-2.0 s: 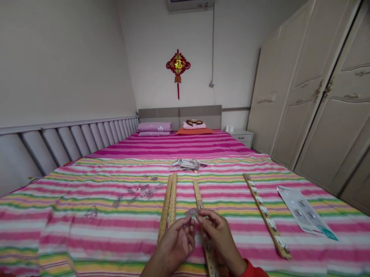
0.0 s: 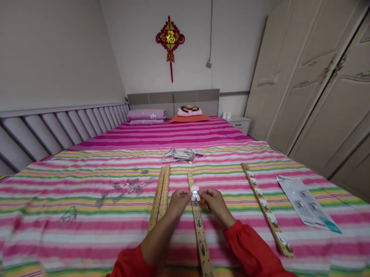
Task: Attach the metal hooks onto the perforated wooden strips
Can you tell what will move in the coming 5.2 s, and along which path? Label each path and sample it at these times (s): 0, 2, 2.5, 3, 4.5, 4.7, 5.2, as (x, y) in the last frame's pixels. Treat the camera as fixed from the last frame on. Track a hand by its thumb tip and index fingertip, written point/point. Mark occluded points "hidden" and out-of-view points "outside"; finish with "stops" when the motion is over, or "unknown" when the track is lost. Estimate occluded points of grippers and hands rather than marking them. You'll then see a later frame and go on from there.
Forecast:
metal hook with clear adhesive pad: (117, 199) (117, 199) (117, 199) hidden (127, 194) (144, 204) (182, 212)
left hand: (194, 193)/(191, 195) (191, 186)/(192, 193) (194, 201)/(195, 205) unknown
right hand: (198, 190)/(199, 196) (198, 185)/(197, 193) (202, 198)/(201, 207) (201, 198)/(200, 205) (202, 199)/(201, 204) (200, 198)/(200, 205) (185, 205)/(187, 208)

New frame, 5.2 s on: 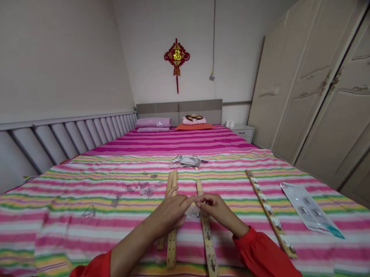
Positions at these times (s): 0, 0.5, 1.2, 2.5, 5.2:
perforated wooden strip with metal hooks: (205, 222) (205, 222) (205, 222) (205, 222) (242, 219)
metal hook with clear adhesive pad: (193, 209) (204, 198) (201, 185) (201, 187) (231, 180)
left hand: (180, 212)/(198, 196) (194, 196)/(211, 186) (199, 182)/(197, 183) (198, 186)/(197, 186) (196, 236)/(195, 227)
right hand: (196, 203)/(197, 206) (206, 193)/(208, 196) (203, 183)/(204, 185) (202, 185)/(204, 189) (266, 276)/(260, 267)

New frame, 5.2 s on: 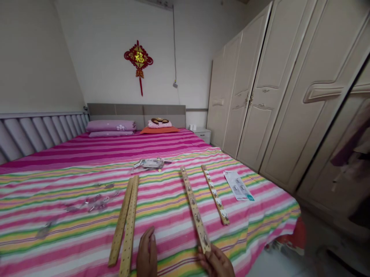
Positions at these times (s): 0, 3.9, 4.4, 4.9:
perforated wooden strip with metal hooks: (194, 208) (205, 195) stops
metal hook with clear adhesive pad: (45, 230) (43, 235) (41, 235) (101, 223)
left hand: (153, 237)/(154, 229) (52, 234)/(46, 239) (39, 237)/(36, 242) (91, 229)/(88, 236)

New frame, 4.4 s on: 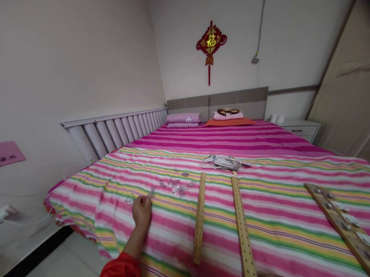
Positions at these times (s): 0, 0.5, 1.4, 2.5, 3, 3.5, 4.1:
metal hook with clear adhesive pad: (150, 195) (187, 212) (243, 255) (256, 275) outside outside outside
left hand: (149, 197)/(148, 199) (182, 216)/(179, 219) (243, 270)/(239, 271) outside/(244, 276) outside outside outside

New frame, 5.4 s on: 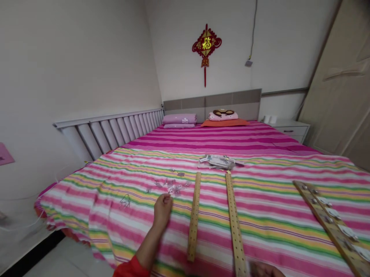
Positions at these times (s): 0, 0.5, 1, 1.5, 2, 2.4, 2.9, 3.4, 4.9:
metal hook with clear adhesive pad: (170, 192) (167, 189) (168, 208) (174, 216) (175, 220) (172, 222) (183, 228) (214, 246) (239, 244)
metal hook with clear adhesive pad: hidden (168, 185) (168, 203) (178, 207) (184, 210) (188, 204) stops
left hand: (173, 197)/(171, 197) (169, 195)/(168, 197) (173, 212)/(169, 215) (174, 220)/(171, 222) (175, 225)/(171, 228) (171, 226)/(168, 229) (179, 224)/(178, 226) (214, 244)/(210, 248) (234, 237)/(231, 237)

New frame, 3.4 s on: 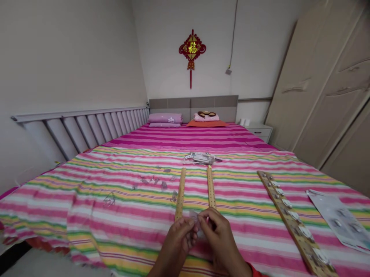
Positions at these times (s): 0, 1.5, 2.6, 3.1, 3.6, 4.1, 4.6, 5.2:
metal hook with clear adhesive pad: (195, 222) (215, 222) (215, 222) (216, 218) (216, 218) (216, 219) (215, 220) (215, 223)
left hand: (195, 220)/(192, 225) (212, 217)/(209, 218) (211, 219)/(214, 214) (190, 201)/(189, 199) (203, 211)/(203, 210) (211, 219)/(215, 217) (214, 224)/(214, 221) (213, 226)/(212, 225)
right hand: (199, 216)/(199, 224) (220, 215)/(220, 221) unknown

